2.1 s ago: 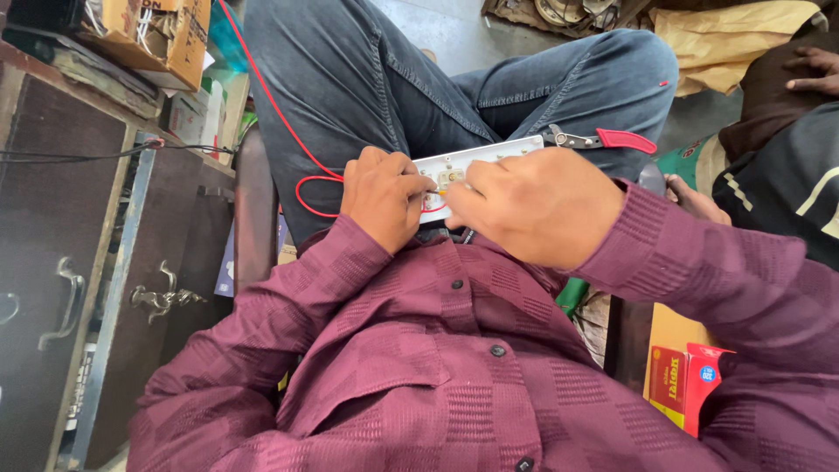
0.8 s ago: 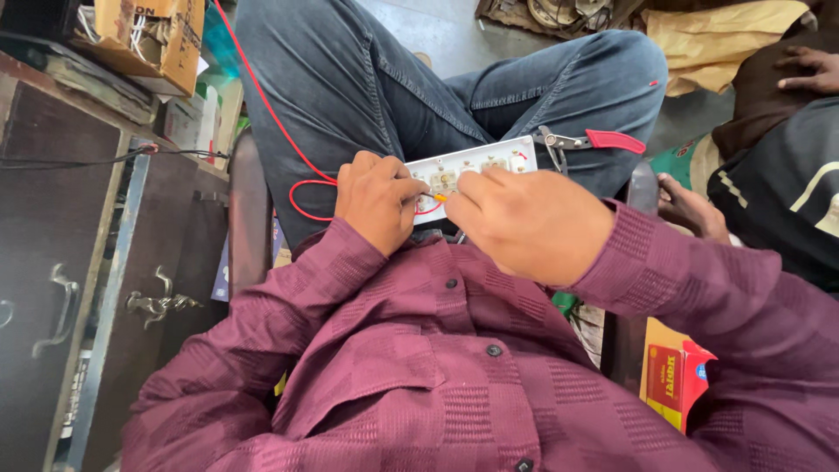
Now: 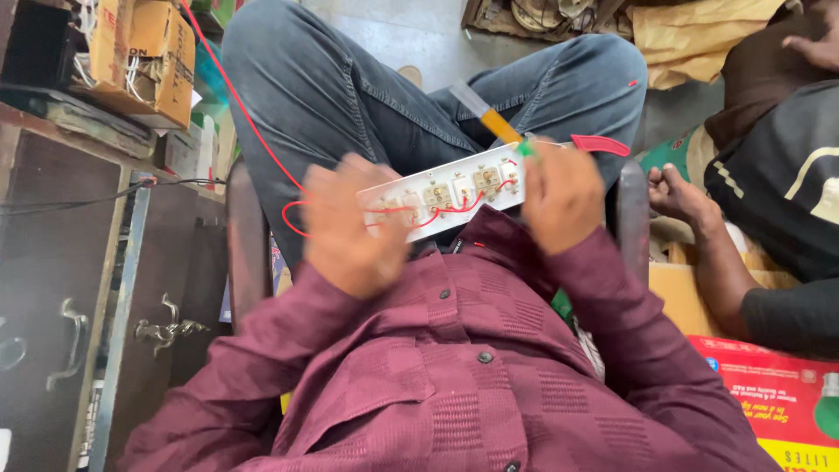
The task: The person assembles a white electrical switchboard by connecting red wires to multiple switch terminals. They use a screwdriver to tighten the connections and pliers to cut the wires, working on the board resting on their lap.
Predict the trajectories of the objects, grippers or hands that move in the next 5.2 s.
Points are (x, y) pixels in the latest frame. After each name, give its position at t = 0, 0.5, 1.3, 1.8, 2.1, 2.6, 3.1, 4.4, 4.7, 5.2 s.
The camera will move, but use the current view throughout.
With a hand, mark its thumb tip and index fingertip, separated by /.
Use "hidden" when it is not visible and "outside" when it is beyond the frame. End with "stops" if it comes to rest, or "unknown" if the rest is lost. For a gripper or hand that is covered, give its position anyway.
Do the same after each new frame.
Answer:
white electrical switchboard: (443, 197) (445, 202) (445, 202) (448, 203) (444, 204) (440, 208) (448, 210) (444, 206) (444, 207) (492, 197)
long red wire: (265, 144) (262, 136) (272, 174) (362, 131) (346, 115) (450, 106) (440, 95) (447, 95) (443, 96) (325, 85)
green and yellow screwdriver: (501, 127) (528, 163) (478, 249) stops
red-handled pliers: (577, 144) (577, 144) (577, 144) (577, 144) (577, 144) (577, 144) (577, 144) (509, 217) (510, 210) (507, 221)
left hand: (410, 216)/(399, 206) (356, 202)/(369, 182) (355, 244)/(362, 265) (369, 212)/(362, 142) (370, 208)/(369, 202) (461, 182)/(469, 181) (466, 184)/(477, 175) (474, 171)/(484, 169) (480, 169)/(486, 165) (414, 173)/(423, 171)
right hand: (527, 164)/(532, 150) (553, 191)/(538, 183) (495, 262)/(495, 247) (507, 217)/(495, 201) (508, 236)/(490, 215) (503, 233)/(493, 213) (543, 217)/(558, 145) (510, 251)/(507, 202) (515, 244)/(508, 206) (500, 254)/(503, 190)

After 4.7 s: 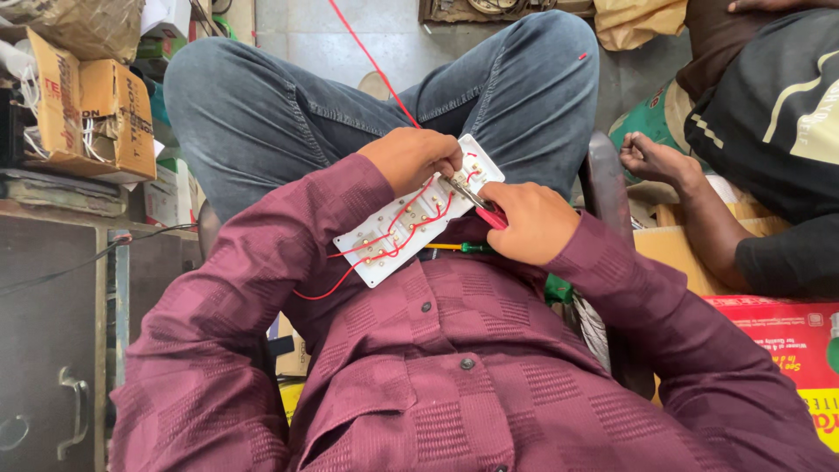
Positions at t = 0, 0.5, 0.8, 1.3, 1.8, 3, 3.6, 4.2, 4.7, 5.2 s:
white electrical switchboard: (418, 212) (437, 208) (437, 208) (437, 208) (437, 208) (437, 208) (442, 189) (434, 224) (430, 200) (422, 200)
long red wire: (399, 101) (257, 121) (276, 134) (245, 152) (276, 150) (289, 147) (283, 131) (406, 96) (497, 97) (423, 99)
red-handled pliers: (480, 206) (473, 220) (463, 225) (468, 219) (498, 203) (469, 225) (517, 124) (525, 116) stops
left hand: (449, 167)/(455, 162) (367, 190)/(375, 188) (415, 195)/(415, 193) (424, 208)/(419, 196) (439, 212)/(419, 188) (455, 226)/(420, 212) (424, 197)/(412, 170) (447, 200)/(449, 191) (416, 197)/(417, 183) (406, 197)/(395, 170)
right hand: (495, 236)/(483, 200) (480, 249)/(469, 187) (465, 252)/(454, 185) (468, 236)/(465, 185) (486, 240)/(487, 176) (478, 244)/(466, 202) (504, 157)/(522, 93) (448, 198)/(443, 173) (464, 171)/(463, 162) (417, 191)/(413, 185)

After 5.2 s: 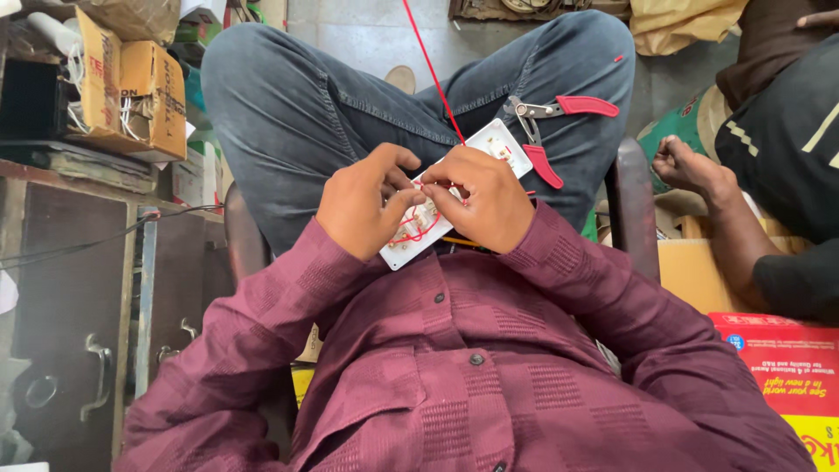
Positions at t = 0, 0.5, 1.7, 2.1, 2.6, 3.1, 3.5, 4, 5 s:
white electrical switchboard: (435, 203) (435, 203) (435, 203) (435, 203) (435, 203) (435, 203) (435, 203) (435, 203) (456, 188)
long red wire: (444, 100) (409, 98) (432, 97) (422, 94) (429, 94) (433, 96) (432, 97) (429, 100) (312, 132)
left hand: (421, 196)/(411, 169) (398, 194)/(394, 186) (389, 213)/(392, 172) (397, 203)/(391, 195) (390, 217)/(397, 201) (398, 208)/(399, 208) (393, 225)/(394, 195) (387, 178)/(399, 176) (438, 191)/(441, 181)
right hand: (432, 190)/(428, 184) (406, 198)/(415, 187) (414, 203)/(419, 193) (418, 204)/(420, 194) (418, 207)/(419, 197) (418, 209)/(421, 199) (421, 206)/(423, 197) (420, 208)/(419, 199) (504, 155)/(508, 129)

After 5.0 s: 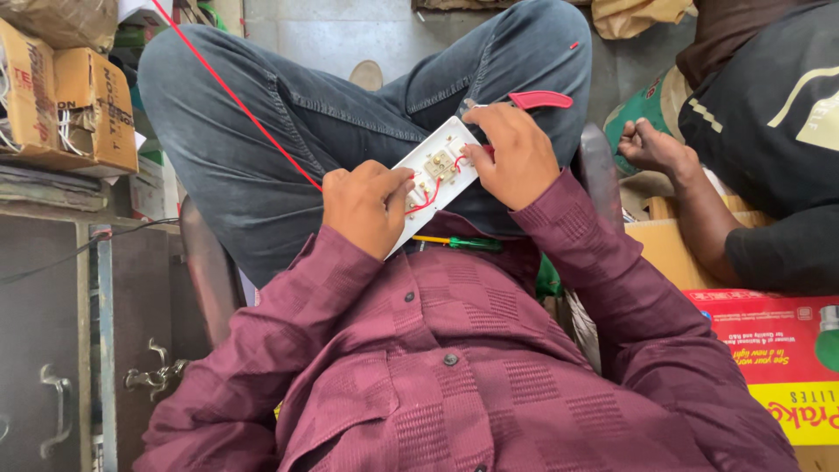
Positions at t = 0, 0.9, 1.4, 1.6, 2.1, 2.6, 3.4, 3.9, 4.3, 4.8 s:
white electrical switchboard: (423, 184) (412, 205) stops
long red wire: (266, 134) (270, 145) (282, 149) (288, 146) (276, 147) (277, 148) (294, 137) stops
green and yellow screwdriver: (447, 240) (447, 240) (447, 240) (447, 240) (447, 240) (447, 240) (456, 242) (492, 187) (463, 176) (434, 190)
left hand: (405, 188)/(408, 178) (410, 204)/(410, 197) (409, 213)/(396, 220) (410, 214)/(397, 218) (412, 211)/(399, 213) (412, 208)/(399, 212) (414, 205)/(419, 191) stops
right hand: (470, 147)/(472, 120) (428, 200)/(431, 192) (431, 199)/(431, 191) (427, 201)/(430, 192) (424, 204)/(428, 195) (430, 201)/(424, 197) (483, 255)/(473, 235) (526, 193)/(522, 178) (502, 174)/(484, 167) (462, 196)/(478, 184)

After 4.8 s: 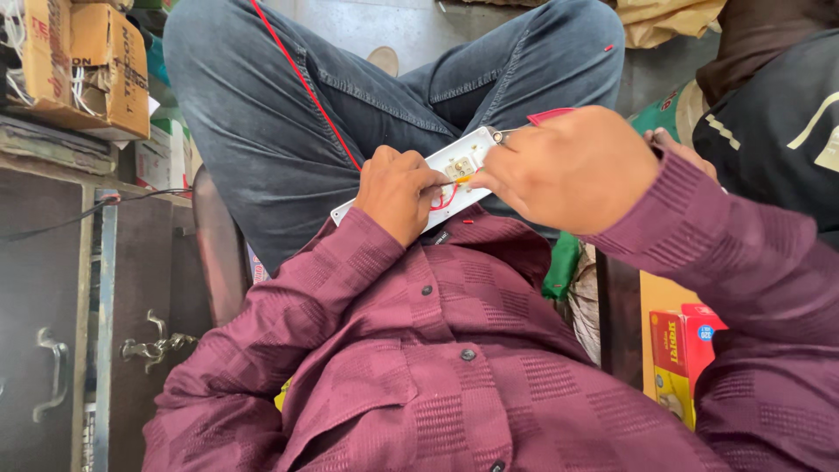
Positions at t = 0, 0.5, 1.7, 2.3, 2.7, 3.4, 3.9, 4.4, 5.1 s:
long red wire: (324, 115) (324, 110) (322, 116) (324, 119) (325, 114) (324, 112) (326, 116) (323, 116) (403, 42)
green and yellow screwdriver: (464, 180) (451, 179) (452, 180) (458, 166) (457, 168) (450, 173) (451, 173) (463, 170) (486, 248)
left hand: (436, 191)/(446, 184) (435, 187)/(449, 181) (432, 189)/(444, 184) (418, 183)/(440, 177) (416, 183)/(439, 179) (417, 184)/(437, 180) (416, 188)/(438, 179) (421, 184)/(443, 174) (441, 133)/(440, 130)
right hand: (493, 188)/(510, 176) (481, 188)/(459, 171) (462, 178)/(476, 162) (483, 160)/(478, 145) (474, 160)/(490, 139) (457, 168)/(479, 146) (461, 171)/(476, 149) (473, 157)/(500, 155) (527, 198)/(547, 137)

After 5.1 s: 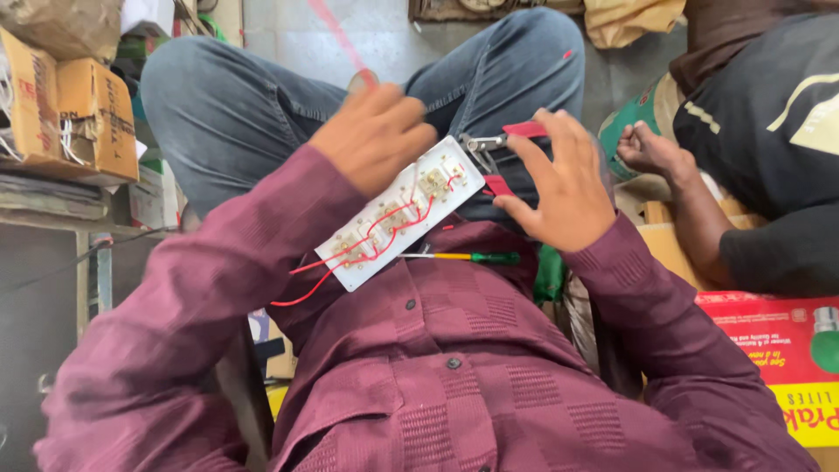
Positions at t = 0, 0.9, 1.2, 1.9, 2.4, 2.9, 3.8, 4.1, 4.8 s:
white electrical switchboard: (400, 214) (398, 215) (408, 214) (444, 208) stops
long red wire: (362, 71) (420, 176) (447, 174) (414, 75) (414, 76) (251, 111) (323, 116) (316, 113) (294, 109)
red-handled pliers: (498, 153) (502, 180) (498, 191) (518, 198) (509, 196) (513, 188) (493, 199) (487, 195) (504, 137)
left hand: (409, 152)/(407, 149) (414, 144)/(421, 146) (465, 145)/(471, 144) (480, 157)/(485, 150) (483, 153)/(483, 147) (408, 168)/(408, 164) (452, 177)/(456, 174) (445, 171)/(450, 172) (445, 166)/(432, 171)
right hand: (500, 206)/(511, 147) (507, 223)/(483, 175) (500, 231)/(481, 185) (530, 234)/(510, 208) (513, 220)/(506, 199) (514, 214)/(512, 157) (493, 219)/(492, 166) (491, 215)/(486, 172) (495, 166)/(511, 110)

